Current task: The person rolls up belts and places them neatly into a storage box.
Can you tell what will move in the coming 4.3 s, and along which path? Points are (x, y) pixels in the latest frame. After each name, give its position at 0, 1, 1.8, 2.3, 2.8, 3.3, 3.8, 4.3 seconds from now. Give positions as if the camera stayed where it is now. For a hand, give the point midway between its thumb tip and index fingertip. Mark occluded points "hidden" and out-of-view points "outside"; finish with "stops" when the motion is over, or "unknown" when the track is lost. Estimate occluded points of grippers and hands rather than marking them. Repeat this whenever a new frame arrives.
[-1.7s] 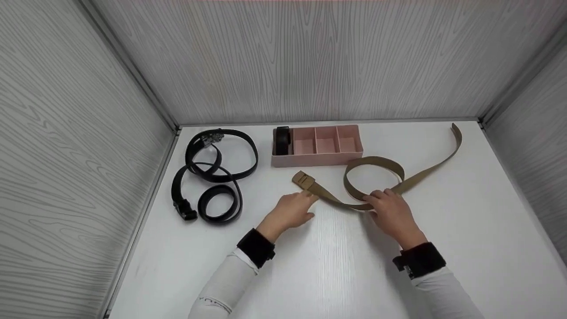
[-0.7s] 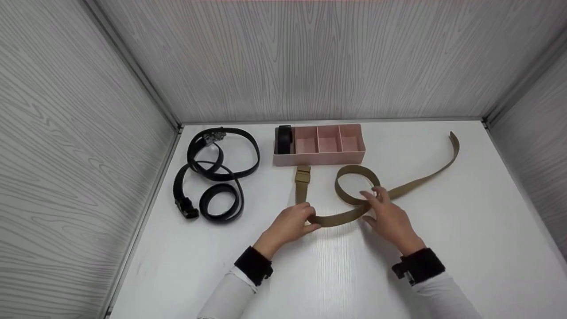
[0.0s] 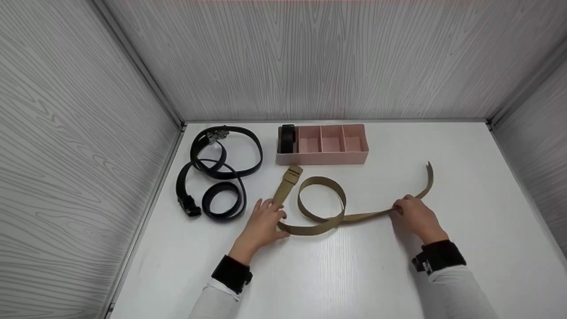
tan canvas belt: (328, 182) (319, 173) (325, 161) (327, 164) (331, 162) (337, 161) stops
left hand: (283, 222) (308, 221) (271, 181) (270, 185) (258, 182) (314, 200) (319, 217) (316, 221)
right hand: (390, 207) (348, 213) (385, 193) (338, 225) (376, 212) (364, 209) (390, 207) unknown

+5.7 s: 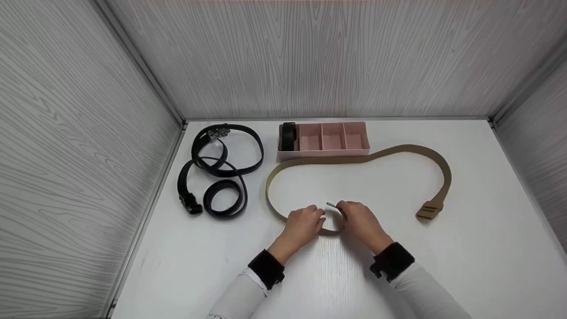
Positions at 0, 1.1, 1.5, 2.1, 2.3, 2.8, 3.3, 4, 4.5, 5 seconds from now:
left hand: (319, 213) (319, 216) (318, 219) (318, 220) stops
right hand: (336, 208) (334, 224) (332, 223) (331, 219) (333, 219) (328, 219) (331, 222) (332, 221) (328, 225) (334, 224)

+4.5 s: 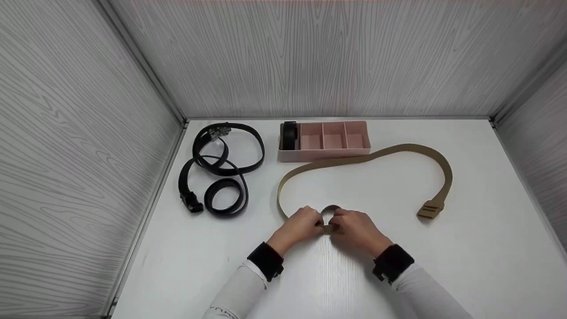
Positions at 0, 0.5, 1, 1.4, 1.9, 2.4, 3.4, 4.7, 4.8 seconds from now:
tan canvas belt: (341, 161) (338, 162) (336, 161) (335, 162) (332, 163) (329, 164) (325, 168) (326, 177) (325, 179)
left hand: (317, 225) (320, 222) (320, 223) (322, 223) (322, 220) (324, 219) (325, 220) (327, 224) (330, 225)

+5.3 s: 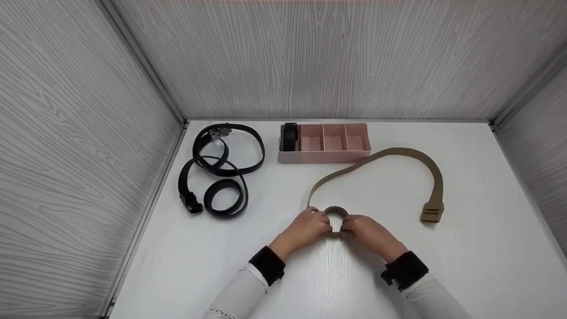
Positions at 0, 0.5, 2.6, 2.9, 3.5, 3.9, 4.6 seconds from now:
tan canvas belt: (322, 181) (324, 181) (327, 179) (327, 175) (327, 188) (327, 193) (328, 200)
left hand: (325, 227) (305, 201) (279, 200) (289, 204) (295, 203) (302, 205) (307, 208)

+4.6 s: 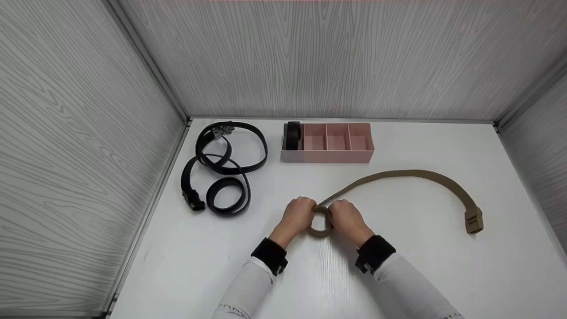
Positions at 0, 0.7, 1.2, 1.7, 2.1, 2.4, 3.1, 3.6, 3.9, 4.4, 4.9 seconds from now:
tan canvas belt: (330, 199) (328, 204) (327, 207) (327, 207) (328, 208) (330, 207) (331, 207) (332, 207) stops
right hand: (327, 212) (325, 211) (330, 213) (330, 212) (331, 210) (333, 209) (336, 212) (334, 209) (336, 212) (338, 217) (339, 216)

